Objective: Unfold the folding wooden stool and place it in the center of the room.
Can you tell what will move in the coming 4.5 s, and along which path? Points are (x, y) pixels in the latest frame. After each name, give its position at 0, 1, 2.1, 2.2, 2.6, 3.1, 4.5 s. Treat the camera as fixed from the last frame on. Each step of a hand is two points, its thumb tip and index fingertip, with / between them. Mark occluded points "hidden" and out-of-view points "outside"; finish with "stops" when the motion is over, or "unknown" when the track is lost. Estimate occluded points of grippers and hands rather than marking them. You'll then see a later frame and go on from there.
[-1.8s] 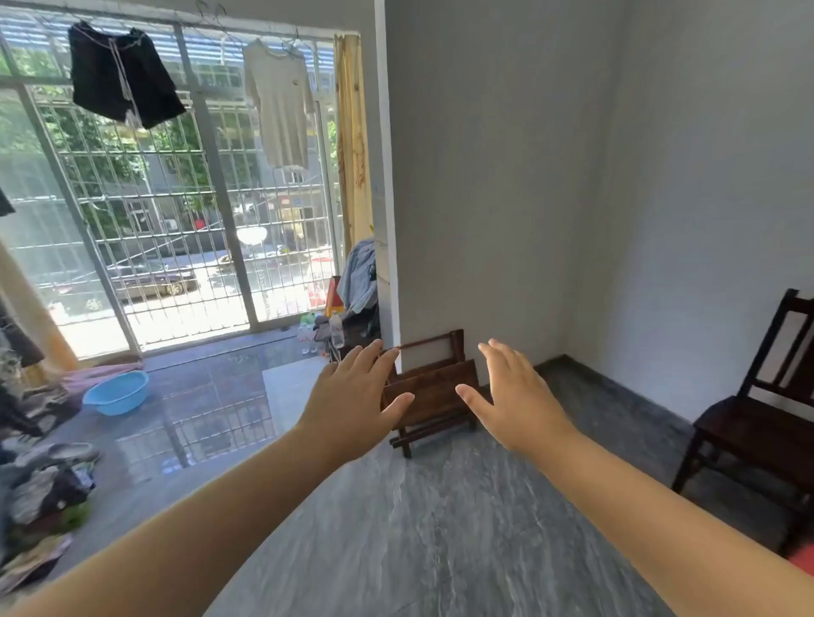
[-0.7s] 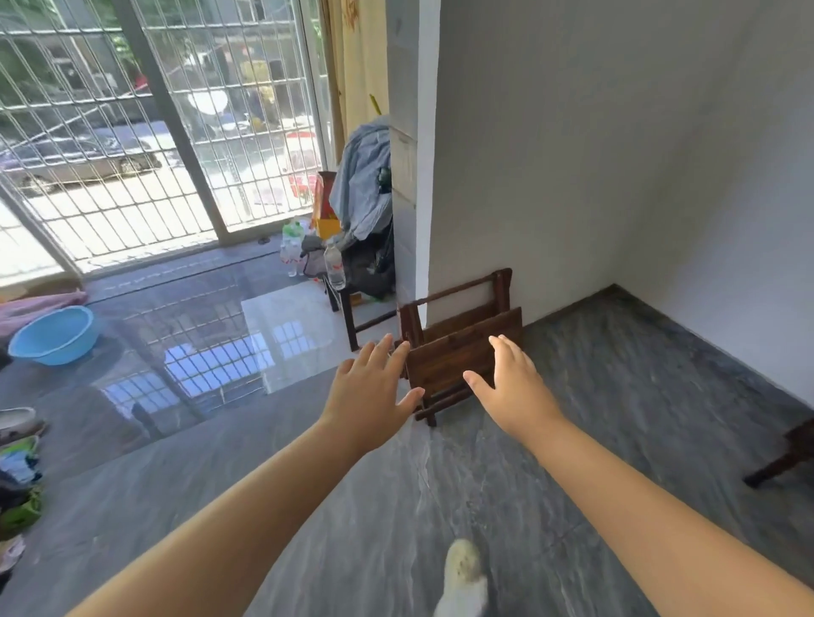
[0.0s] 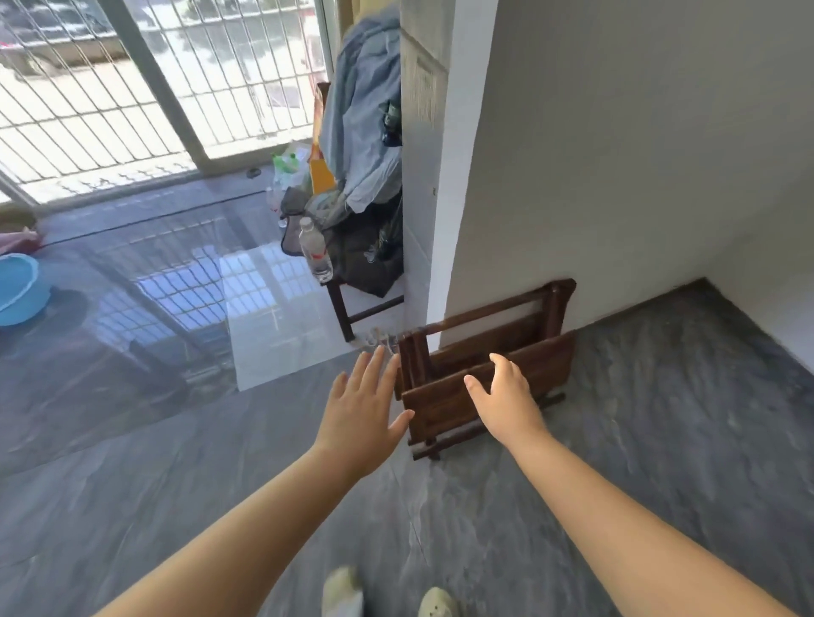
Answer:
folding wooden stool: (486, 369) (499, 362) (512, 382) (517, 386) (517, 414) (508, 516) outside
left hand: (413, 401)/(394, 346) (409, 346)/(412, 324) (422, 424)/(427, 400) (431, 440)/(433, 414) (453, 536)/(449, 502) outside outside
right hand: (470, 374)/(492, 352) (445, 324)/(456, 329) (453, 384)/(456, 384) (458, 396)/(462, 395) (466, 477)/(471, 469) outside outside

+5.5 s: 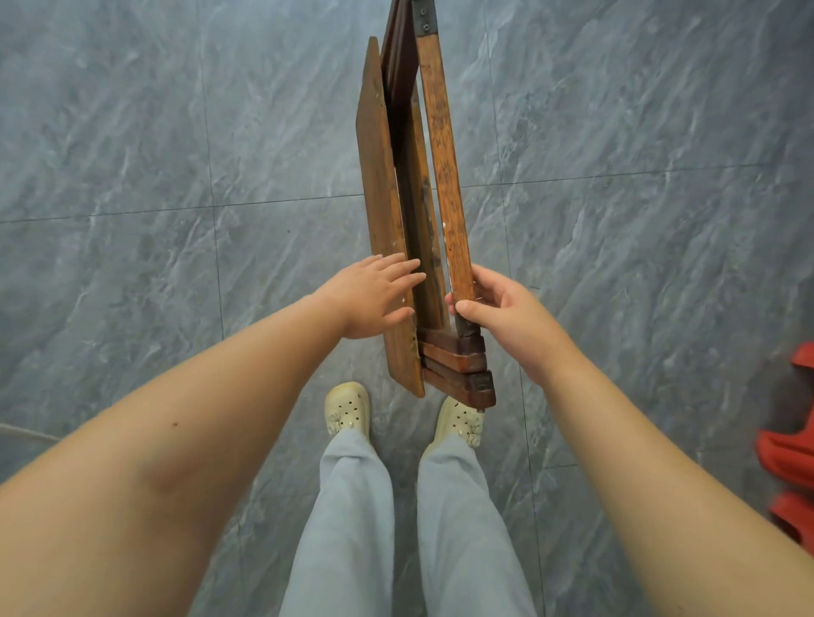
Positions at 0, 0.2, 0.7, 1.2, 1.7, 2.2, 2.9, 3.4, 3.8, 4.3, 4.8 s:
folding wooden stool: (417, 214) (418, 213) (427, 212) (426, 214) (357, 210) (188, 213) (207, 207) (222, 216) (182, 218) (176, 222) (196, 232)
left hand: (418, 307)/(427, 267) (406, 306)/(424, 268) (387, 306)/(427, 274) (392, 304)/(427, 274) (349, 320)/(361, 280) (238, 324)/(227, 291) (303, 307)/(260, 289) (324, 296)/(274, 298) (282, 301)/(231, 306) (273, 306)/(238, 302) (289, 304)/(316, 276)
right hand: (456, 302)/(444, 263) (459, 302)/(452, 261) (478, 300)/(472, 260) (484, 301)/(475, 270) (434, 312)/(426, 273) (360, 318)/(354, 278) (393, 296)/(427, 227) (306, 332)/(338, 246) (293, 338)/(325, 249) (305, 329)/(315, 257) (303, 330)/(313, 259)

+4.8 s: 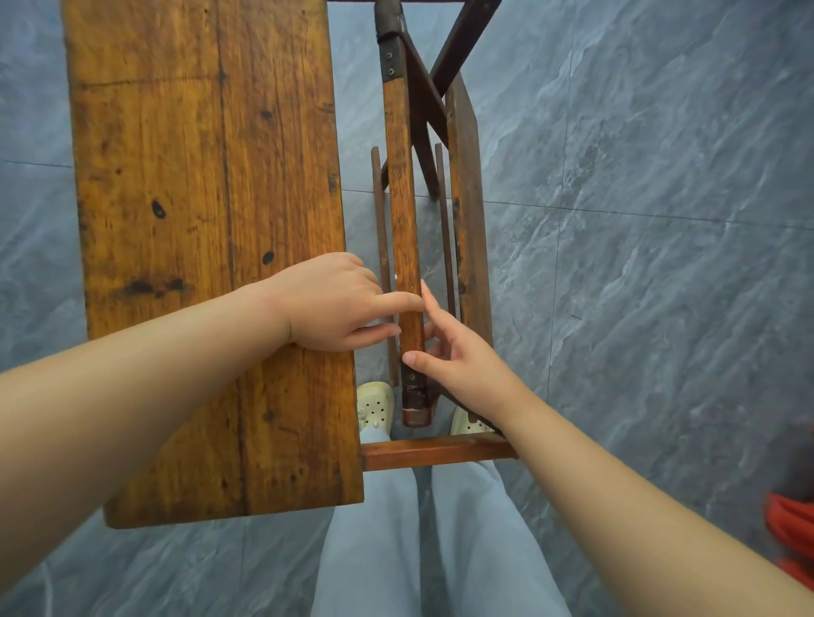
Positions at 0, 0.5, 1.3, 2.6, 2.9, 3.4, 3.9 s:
folding wooden stool: (318, 235) (322, 240) (343, 238) (471, 231) (465, 239) (460, 240) (458, 237)
left hand: (404, 326)/(425, 297) (398, 316)/(422, 294) (406, 320)/(410, 308) (467, 336)/(415, 329) (484, 328)/(431, 323) (462, 341)/(422, 332) (464, 355)/(426, 339)
right hand: (404, 349)/(421, 277) (462, 341)/(438, 309) (517, 335)/(483, 323) (545, 370)/(579, 354) (510, 358)/(549, 349) (484, 380)/(506, 365) (489, 393)/(496, 368)

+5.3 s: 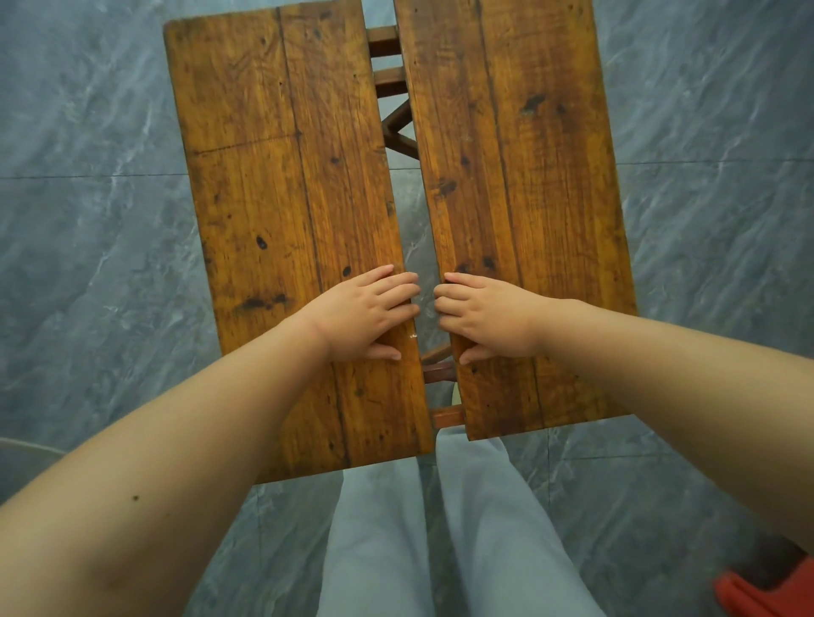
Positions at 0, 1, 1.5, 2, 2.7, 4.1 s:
folding wooden stool: (407, 219) (405, 228) (406, 226) (408, 225) (421, 278) hidden
left hand: (408, 352)/(419, 303) (372, 358)/(390, 305) (365, 358)/(342, 276) (357, 347)/(266, 297) (351, 373)/(272, 307) unknown
right hand: (457, 358)/(443, 313) (453, 343)/(465, 339) (497, 326)/(485, 275) (526, 313)/(575, 242) (521, 373)/(584, 318) unknown

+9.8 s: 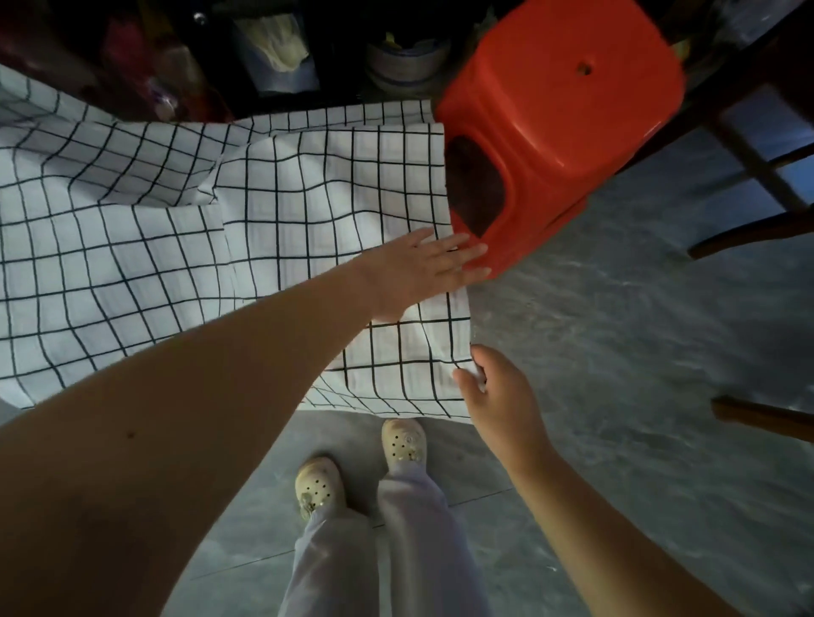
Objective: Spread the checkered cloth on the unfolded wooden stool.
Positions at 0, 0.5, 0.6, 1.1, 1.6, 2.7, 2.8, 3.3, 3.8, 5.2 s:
white checkered cloth: (216, 261) (228, 269) (230, 274) (228, 291) (226, 259) (216, 272) (209, 276) (211, 282) (227, 251) (323, 265)
left hand: (401, 286)/(488, 259) (434, 297)/(447, 288) (428, 305)/(445, 294) (385, 358)/(411, 359) (354, 271)/(385, 210) (345, 256)/(353, 206) (345, 255)/(353, 205) (335, 270)/(344, 217) (329, 99)/(328, 56) unknown
right hand: (461, 368)/(470, 377) (486, 334)/(486, 331) (498, 283)/(486, 290) (408, 225)/(411, 235) (420, 255)/(426, 236) (405, 132)/(429, 129) (406, 127)/(426, 142) (420, 117)/(424, 119) (419, 73)/(419, 76) unknown

